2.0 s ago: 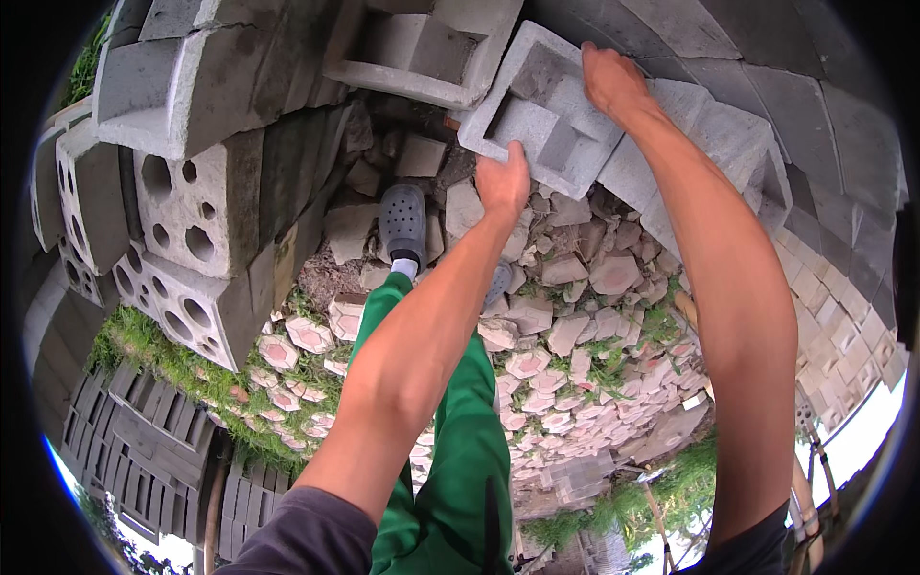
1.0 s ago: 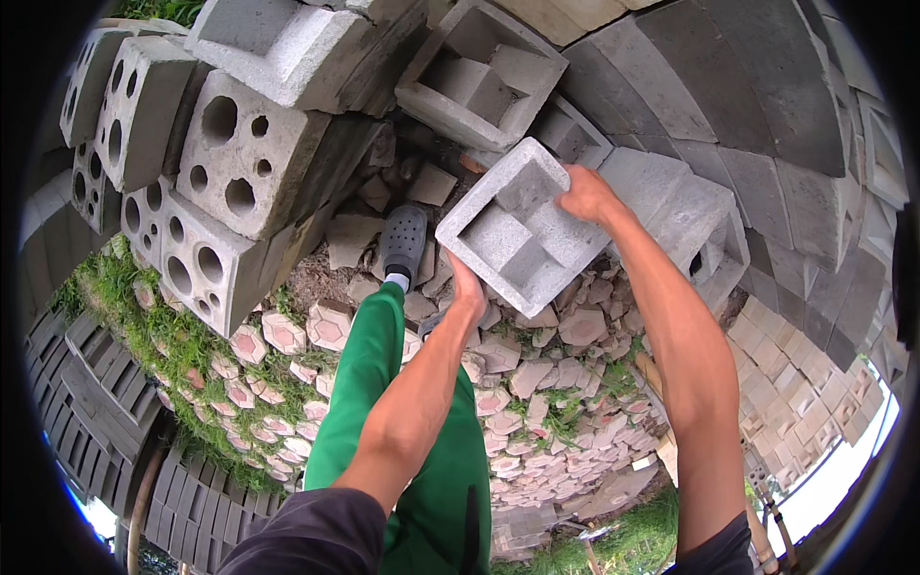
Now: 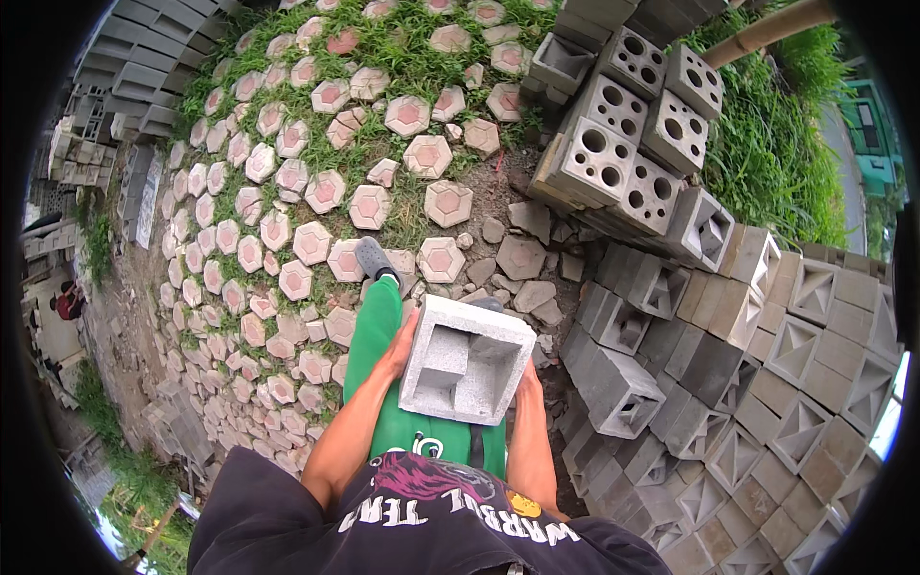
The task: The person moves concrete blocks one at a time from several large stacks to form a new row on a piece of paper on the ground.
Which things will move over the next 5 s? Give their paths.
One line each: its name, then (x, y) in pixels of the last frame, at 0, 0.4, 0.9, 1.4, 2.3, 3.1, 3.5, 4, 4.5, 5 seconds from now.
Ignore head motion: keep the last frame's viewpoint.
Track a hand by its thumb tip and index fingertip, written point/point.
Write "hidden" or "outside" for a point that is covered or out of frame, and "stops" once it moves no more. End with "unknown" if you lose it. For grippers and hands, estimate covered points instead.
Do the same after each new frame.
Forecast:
light gray square concrete block: (464, 367) (377, 304) (234, 252) (183, 199) (124, 186) (97, 214) (79, 227) (79, 238) (82, 247) (101, 241)
left hand: (412, 308)/(434, 315) (328, 262)/(364, 269) (204, 262)/(226, 240) (153, 236)/(169, 217) (107, 223)/(121, 210) (92, 237)/(106, 246) (78, 235)/(87, 247) (78, 250)/(84, 256) (83, 257)/(88, 262) (106, 252)/(113, 255)
right hand: (521, 330)/(492, 327) (442, 246)/(420, 245) (232, 173)/(237, 195) (182, 144)/(186, 167) (120, 156)/(123, 168) (97, 193)/(106, 198) (75, 216)/(86, 207) (82, 223)/(87, 223) (87, 236)/(94, 228) (106, 234)/(111, 225)

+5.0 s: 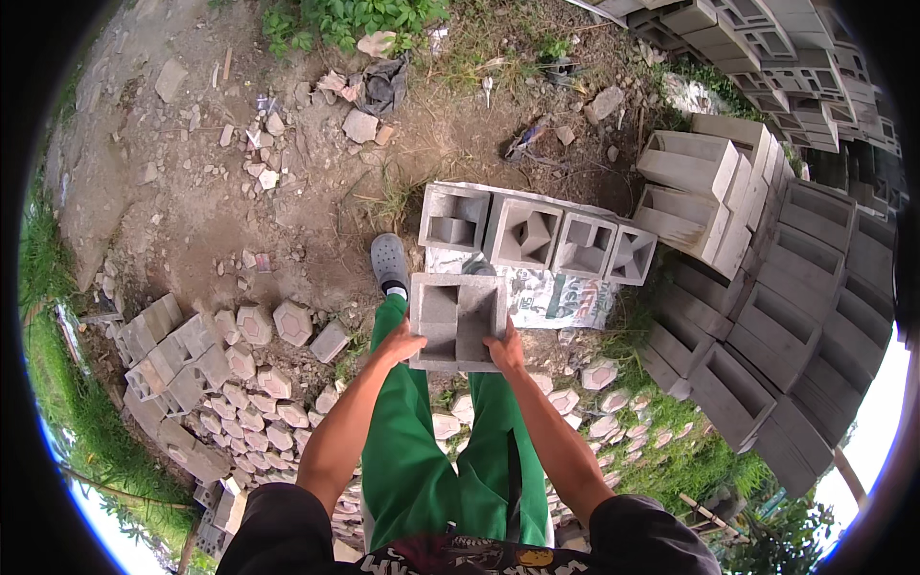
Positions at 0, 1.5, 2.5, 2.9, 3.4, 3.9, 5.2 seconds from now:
light gray square concrete block: (457, 322) (453, 221) (455, 223) (455, 222) (456, 220) (472, 239) hidden
left hand: (428, 342)/(412, 316) (411, 178)/(421, 195) (425, 178)/(440, 194) (426, 179)/(441, 193) (412, 192)/(431, 205) (417, 336)/(416, 330) (582, 532)/(587, 528)
right hand: (485, 340)/(504, 313) (469, 267)/(483, 274) (470, 251)/(470, 253) (470, 250)/(464, 254) (470, 254)/(473, 267) (435, 348)/(444, 352) (535, 547)/(525, 544)

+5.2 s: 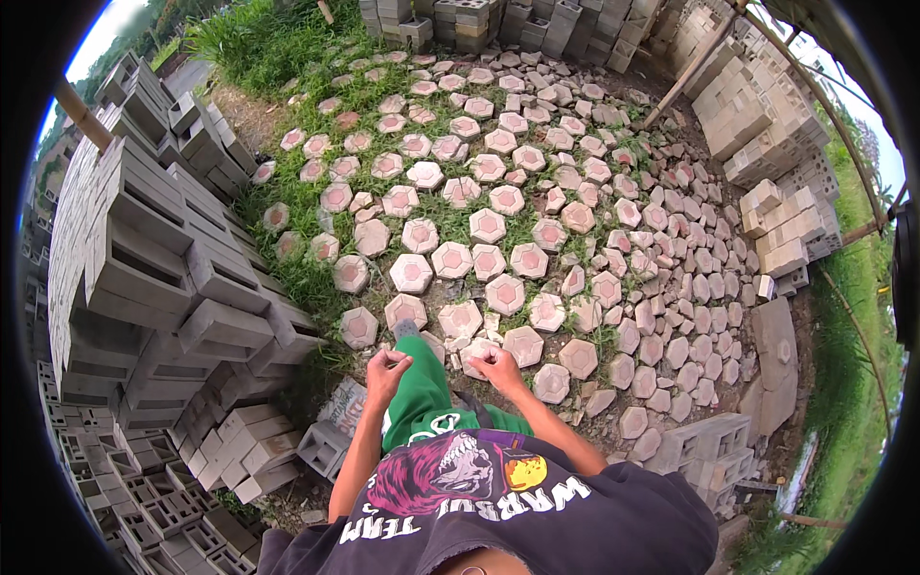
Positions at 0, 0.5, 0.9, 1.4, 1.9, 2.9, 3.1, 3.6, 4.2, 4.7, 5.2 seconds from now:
left hand: (409, 359)/(402, 361) (354, 227)/(348, 249) (404, 148)/(404, 152) (464, 71)/(449, 73) (488, 17)/(485, 28) outside/(515, 2) outside (508, 3)/(502, 1) (519, 10)/(514, 10) (514, 15)/(507, 13) (512, 16)/(508, 14)
right hand: (471, 360)/(481, 365) (435, 234)/(440, 250) (466, 175)/(467, 179) (494, 77)/(493, 83) (511, 28)/(510, 36) (537, 10)/(541, 13) (531, 7)/(531, 9) (511, 7)/(513, 8) (538, 18)/(537, 21) (530, 17)/(536, 22) (531, 21)/(536, 24)

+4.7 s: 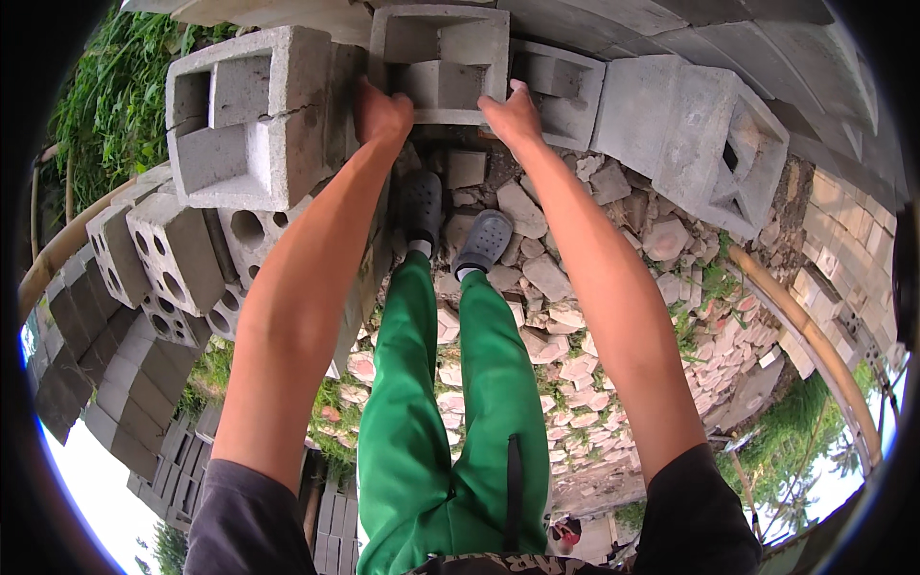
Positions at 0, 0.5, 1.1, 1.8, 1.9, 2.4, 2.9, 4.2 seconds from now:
gray square concrete block: (438, 65) (445, 72) (465, 103) (456, 103) (457, 103) (488, 283) (449, 450) (569, 535)
left hand: (400, 93)/(364, 77) (397, 107)/(374, 92) (413, 92)/(394, 87) (396, 32)/(418, 49) (400, 32)/(422, 48) (434, 173)/(447, 208) (402, 330)/(409, 348) (608, 511)/(596, 506)
right hand: (485, 99)/(518, 84) (493, 102)/(518, 76) (510, 131)/(537, 105) (528, 135)/(496, 127) (526, 130)/(495, 117) (579, 316)/(545, 280) (515, 453)/(503, 436) (530, 550)/(548, 541)

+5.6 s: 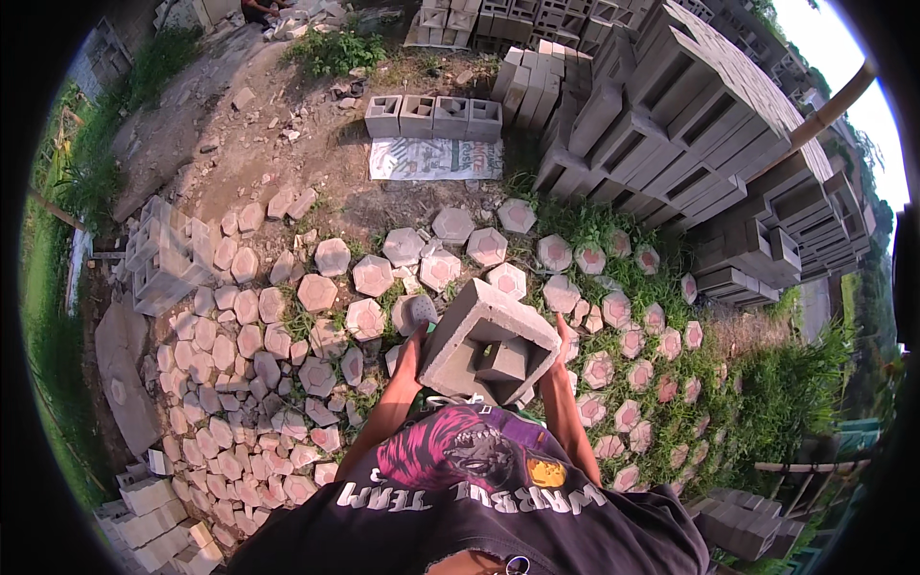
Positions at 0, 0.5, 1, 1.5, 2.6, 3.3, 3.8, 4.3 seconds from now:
gray square concrete block: (489, 349) (463, 226) (469, 122) (493, 65) (490, 104) (486, 108) stops
left hand: (425, 323)/(443, 332) (410, 196)/(419, 215) (420, 111)/(430, 124) (471, 65)/(466, 71) (476, 115)/(469, 118) stops
right hand: (563, 314)/(532, 311) (532, 187)/(502, 190) (519, 83)/(488, 91) (530, 54)/(518, 61) (504, 108)/(512, 115) (497, 107)/(505, 113) (495, 104)/(500, 113) (496, 112)/(500, 116)

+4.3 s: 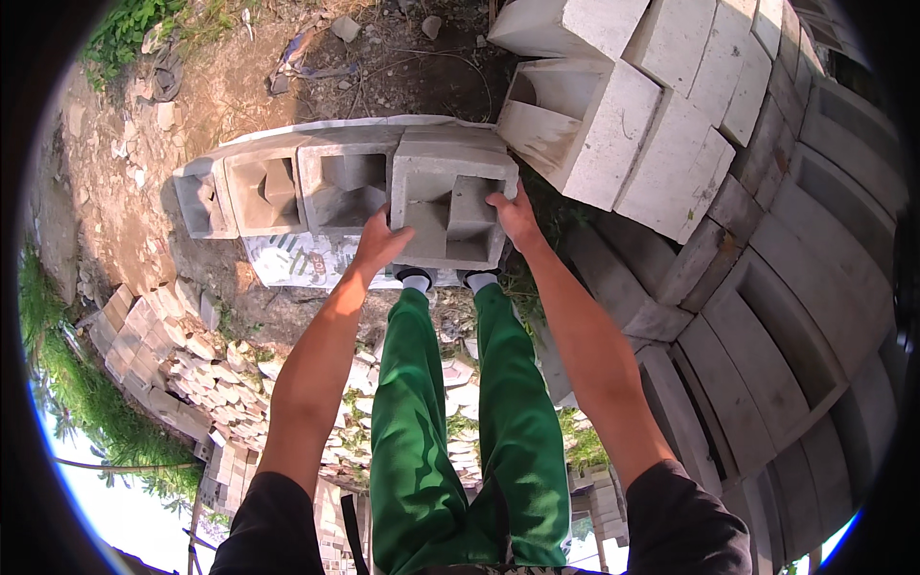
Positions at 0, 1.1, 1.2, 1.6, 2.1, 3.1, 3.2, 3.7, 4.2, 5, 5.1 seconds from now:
gray square concrete block: (451, 210) (453, 208) (450, 208) (448, 210) (439, 204) (350, 465) (350, 465) hidden hidden hidden hidden
left hand: (410, 229)/(405, 206) (410, 226)/(398, 199) (408, 227)/(396, 200) (407, 228)/(391, 202) (409, 252)/(380, 228) (292, 519)/(322, 511) (289, 528)/(308, 517) (318, 555)/(321, 544) (315, 567)/(310, 555) (401, 569)/(402, 563) (413, 571)/(413, 564)
right hand: (489, 197)/(506, 171) (495, 192)/(509, 164) (492, 193)/(508, 164) (490, 193)/(507, 162) (474, 229)/(500, 211) (283, 487)/(319, 481) (268, 501)/(297, 496) (292, 533)/(291, 524) (269, 529)/(265, 524) (379, 563)/(371, 558) (392, 569)/(382, 563)

